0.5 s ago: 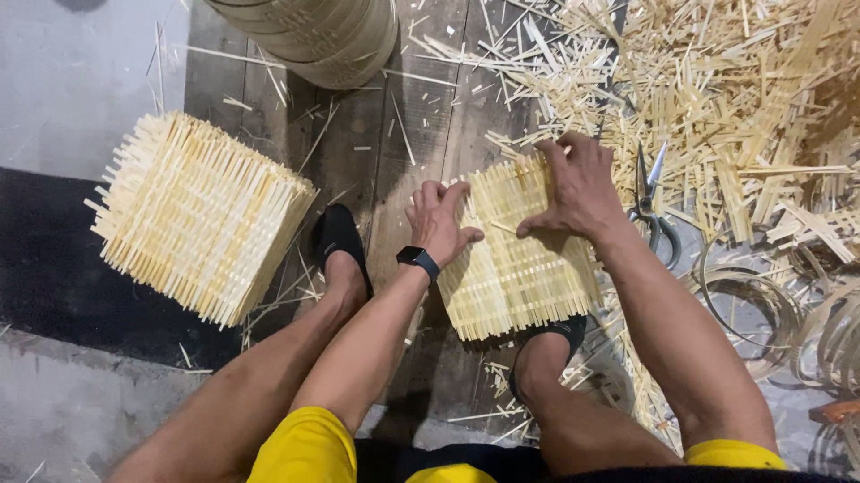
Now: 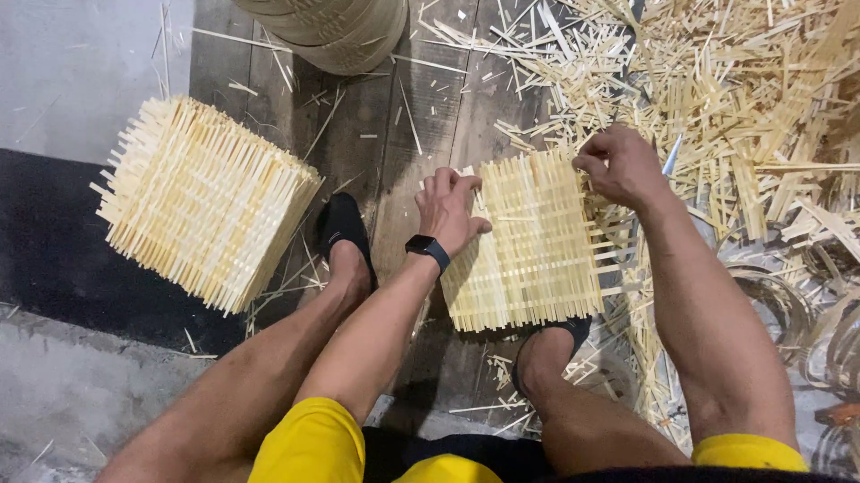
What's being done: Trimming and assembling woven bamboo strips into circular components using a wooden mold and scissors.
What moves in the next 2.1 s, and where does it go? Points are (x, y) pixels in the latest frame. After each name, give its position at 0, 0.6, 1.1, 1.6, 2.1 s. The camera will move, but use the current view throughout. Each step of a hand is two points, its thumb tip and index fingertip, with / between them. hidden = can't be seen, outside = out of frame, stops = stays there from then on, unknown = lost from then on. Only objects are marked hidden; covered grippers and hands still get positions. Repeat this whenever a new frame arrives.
square woven bamboo mat: (521, 241) (520, 240) (523, 223) (507, 229) (504, 225)
left hand: (488, 228)/(477, 183) (488, 228)/(479, 187) (482, 224)/(440, 158) (442, 222)/(434, 215) (442, 227)/(437, 222)
right hand: (578, 161)/(586, 157) (579, 170)/(586, 163) (615, 287)/(646, 286) (569, 238)/(581, 235) (571, 232)/(585, 218)

